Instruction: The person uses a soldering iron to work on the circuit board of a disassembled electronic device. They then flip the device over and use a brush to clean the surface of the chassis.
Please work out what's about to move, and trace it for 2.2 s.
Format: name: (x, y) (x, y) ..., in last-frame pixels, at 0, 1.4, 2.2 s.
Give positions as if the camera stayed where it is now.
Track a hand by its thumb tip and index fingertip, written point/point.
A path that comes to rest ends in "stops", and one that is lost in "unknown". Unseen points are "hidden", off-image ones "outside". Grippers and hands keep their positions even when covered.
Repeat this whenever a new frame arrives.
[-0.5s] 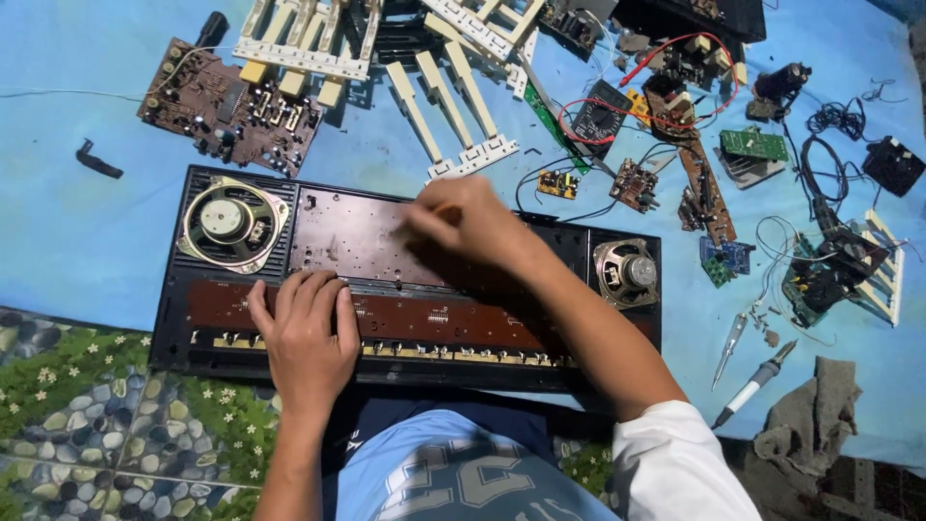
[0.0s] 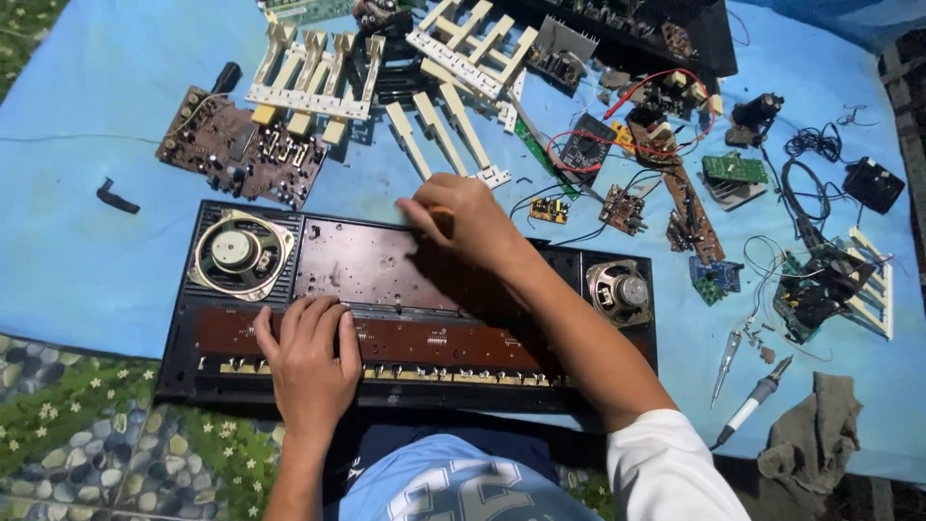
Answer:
small brush with orange handle: (438, 220) (369, 270) (366, 252)
left hand: (346, 318)/(340, 308) (348, 313)/(340, 300) (344, 308)/(335, 285)
right hand: (402, 205)/(416, 215) (353, 261)/(369, 265) (343, 251)/(361, 258)

